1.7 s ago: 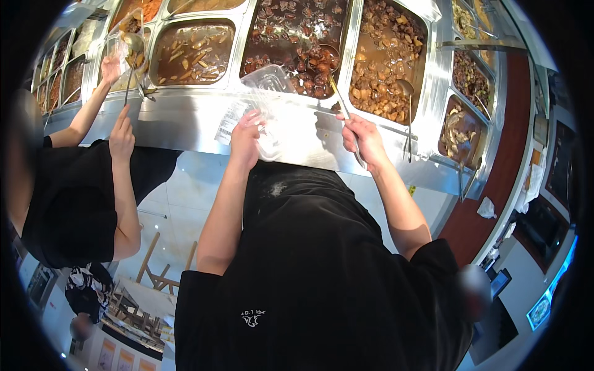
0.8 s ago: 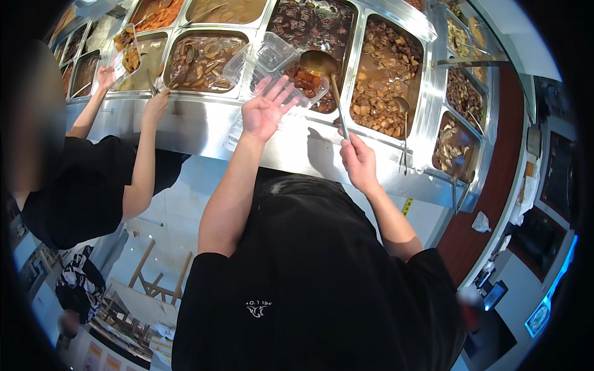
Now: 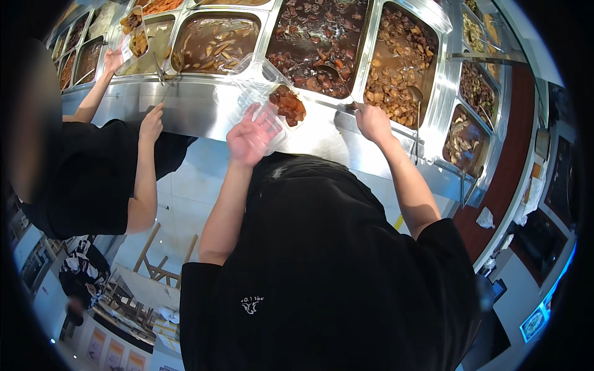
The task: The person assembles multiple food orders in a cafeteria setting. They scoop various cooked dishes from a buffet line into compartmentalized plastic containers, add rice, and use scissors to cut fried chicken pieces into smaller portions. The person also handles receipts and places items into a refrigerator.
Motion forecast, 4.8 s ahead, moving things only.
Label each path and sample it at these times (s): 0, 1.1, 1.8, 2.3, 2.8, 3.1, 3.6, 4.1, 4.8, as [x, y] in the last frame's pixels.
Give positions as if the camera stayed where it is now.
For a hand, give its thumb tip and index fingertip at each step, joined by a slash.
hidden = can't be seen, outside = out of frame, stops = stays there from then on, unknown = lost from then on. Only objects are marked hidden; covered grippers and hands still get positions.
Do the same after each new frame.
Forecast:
clear compartment plastic container: [261, 102] [232, 86] [243, 77] [274, 54] [275, 53] [273, 52] [274, 51] [274, 49] [281, 52]
brass-colored ladle: [343, 88] [349, 95] [351, 98] [331, 72] [339, 72] [340, 73] [344, 74] [349, 75] [340, 64]
left hand: [248, 127]/[259, 104] [235, 115]/[234, 91] [246, 102]/[243, 81] [280, 75]/[275, 56] [274, 76]/[273, 57] [271, 77]/[270, 55] [273, 73]/[272, 52] [275, 71]/[277, 51] [277, 76]/[280, 54]
right hand: [360, 111]/[360, 112] [365, 116]/[360, 119] [365, 118]/[357, 119] [349, 108]/[347, 94] [355, 117]/[353, 106] [357, 118]/[356, 107] [365, 119]/[364, 101] [364, 122]/[363, 111] [352, 109]/[347, 102]

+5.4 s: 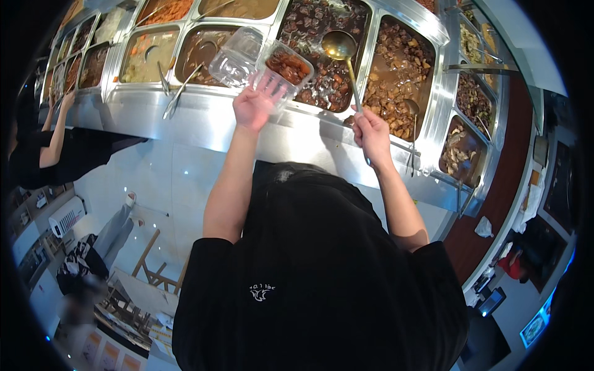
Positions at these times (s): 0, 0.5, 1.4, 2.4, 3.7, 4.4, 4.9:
clear compartment plastic container: [261, 67] [168, 150] [166, 170] [155, 156] [152, 153] [108, 193] [77, 202]
brass-colored ladle: [352, 79] [325, 105] [340, 107] stops
white paper receipt: [245, 127] [245, 127] [245, 127] [251, 129] [165, 181] [117, 205] [77, 212]
left hand: [254, 92]/[259, 71] [163, 172]/[165, 149] [144, 179]/[165, 164] [136, 176]/[153, 156] [136, 171]/[150, 153] [108, 214]/[107, 197] [76, 218]/[76, 202]
right hand: [356, 116]/[349, 110] [329, 138]/[333, 123] [184, 135]/[180, 144] [256, 133]/[266, 137] [173, 168]/[172, 160] [121, 191]/[120, 186] [87, 209]/[83, 198]

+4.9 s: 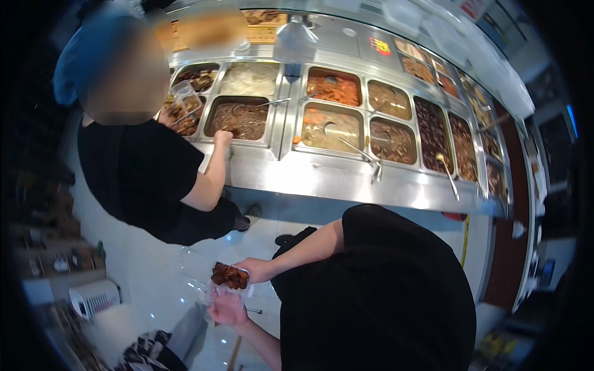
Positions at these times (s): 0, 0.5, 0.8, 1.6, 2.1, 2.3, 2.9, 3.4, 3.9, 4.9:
clear compartment plastic container: [217, 278] [261, 231] [304, 198] [317, 130] [309, 121] [313, 115] [328, 98] [340, 89] [338, 90] [352, 121]
white paper receipt: [238, 290] [264, 261] [313, 210] [330, 118] [317, 108] [321, 103] [338, 97] [347, 92] [344, 93] [349, 112]
steel serving ladle: [314, 93] [314, 93] [314, 93] [341, 91] [328, 102] [335, 100] [365, 85] [358, 79] [359, 79] [359, 98]
left hand: [213, 302]/[215, 279] [241, 242]/[261, 231] [280, 205]/[298, 192] [305, 143]/[309, 134] [296, 130]/[300, 124] [302, 124]/[306, 117] [321, 105]/[321, 100] [333, 98]/[333, 89] [329, 99]/[331, 91] [328, 111]/[344, 112]
right hand: [242, 288]/[229, 275] [321, 214]/[318, 210] [346, 136]/[343, 140] [343, 99]/[343, 98] [337, 105]/[334, 110] [343, 103]/[337, 107] [372, 88]/[366, 90] [371, 91]/[369, 87] [374, 96]/[371, 91] [347, 96]/[341, 104]

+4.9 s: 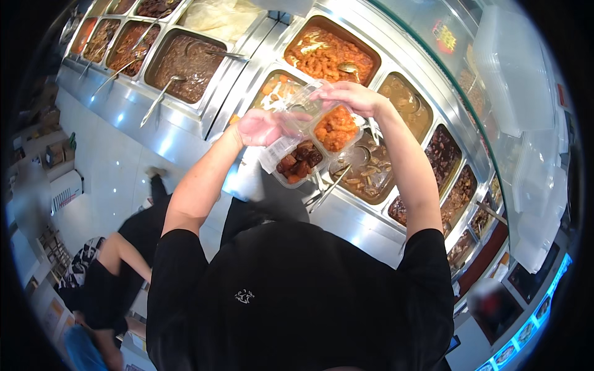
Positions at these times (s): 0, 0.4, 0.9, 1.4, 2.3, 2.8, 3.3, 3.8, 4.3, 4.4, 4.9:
clear compartment plastic container: [308, 134] [256, 113] [142, 153] [101, 157] [95, 94] [95, 80] [100, 78] [102, 83] [102, 81] [103, 80] [110, 72]
white paper receipt: [278, 153] [251, 151] hidden hidden hidden hidden hidden hidden hidden hidden hidden
long-handled steel ladle: [161, 97] [161, 97] [161, 97] [183, 87] [186, 87] [153, 91] [155, 88] [178, 93] [157, 89] [155, 91] [153, 86]
left hand: [272, 112]/[305, 114] [210, 118]/[238, 108] [128, 167]/[138, 153] [91, 171]/[95, 158] [81, 101]/[88, 92] [81, 83]/[90, 75] [86, 80]/[96, 73] [88, 85]/[97, 79] [87, 83]/[97, 77] [88, 83]/[98, 76] [93, 73]/[107, 70]
right hand: [322, 93]/[312, 96] [305, 102]/[292, 99] [185, 126]/[185, 128] [193, 99]/[201, 96] [193, 99]/[199, 101] [168, 98]/[168, 103] [170, 102]/[167, 105] [185, 106]/[191, 110] [166, 99]/[165, 105] [167, 100]/[165, 103] [170, 99]/[166, 100]

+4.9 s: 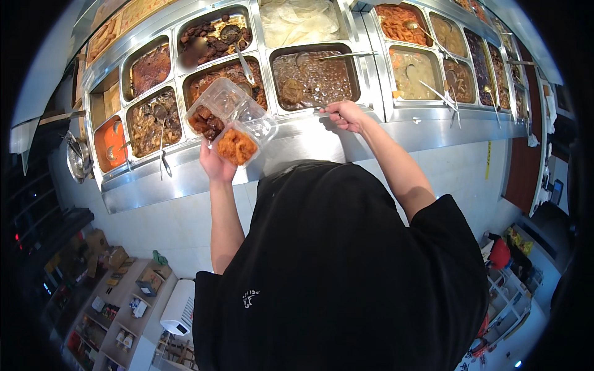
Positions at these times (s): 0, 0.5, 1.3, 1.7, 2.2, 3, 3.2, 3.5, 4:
clear compartment plastic container: [232, 121] [238, 108] [254, 77] [257, 76] [266, 59] [260, 63] [243, 69] [233, 73] [235, 75]
long-handled steel ladle: [308, 104] [323, 99] [352, 90] [352, 90] [346, 63] [354, 85] [339, 85] [314, 93] [311, 107]
left hand: [202, 137]/[226, 122] [215, 121]/[230, 105] [226, 84]/[243, 70] [229, 83]/[247, 69] [240, 68]/[258, 53] [231, 75]/[249, 60] [214, 84]/[229, 67] [204, 92]/[218, 74] [207, 93]/[222, 75]
right hand: [328, 109]/[321, 113] [343, 103]/[336, 106] [366, 91]/[359, 92] [367, 90]/[358, 92] [365, 83]/[354, 83] [358, 96]/[360, 94] [341, 97]/[344, 99] [318, 100]/[318, 99] [320, 113]/[317, 117]

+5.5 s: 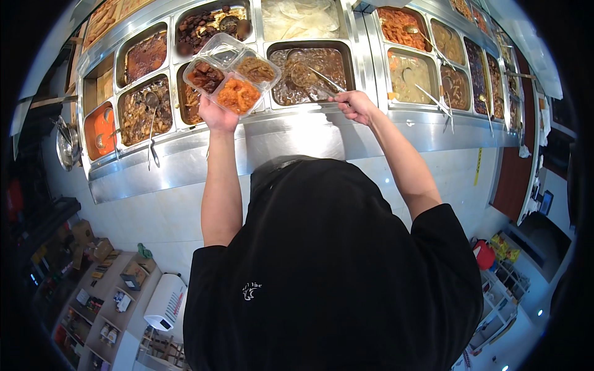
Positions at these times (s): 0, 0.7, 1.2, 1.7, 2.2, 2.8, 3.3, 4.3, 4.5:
clear compartment plastic container: [232, 73] [237, 70] [257, 50] [260, 51] [230, 63] [222, 70] [227, 68] stops
long-handled steel ladle: [317, 88] [325, 74] [318, 60] [312, 71] [323, 85] [308, 104] [312, 99] [315, 86] [319, 81]
left hand: [206, 89]/[219, 72] [211, 83]/[227, 67] [229, 63]/[246, 47] [232, 64]/[250, 48] [202, 80]/[218, 63] [195, 89]/[208, 70] [199, 86]/[213, 67] [203, 87]/[217, 69] [204, 85]/[218, 68]
right hand: [338, 98]/[332, 100] [348, 86]/[341, 88] [336, 89]/[332, 83] [330, 95]/[327, 81] [334, 99]/[334, 101] [312, 107]/[314, 112] [327, 103]/[321, 107] [336, 94]/[330, 96] [339, 91]/[332, 93]

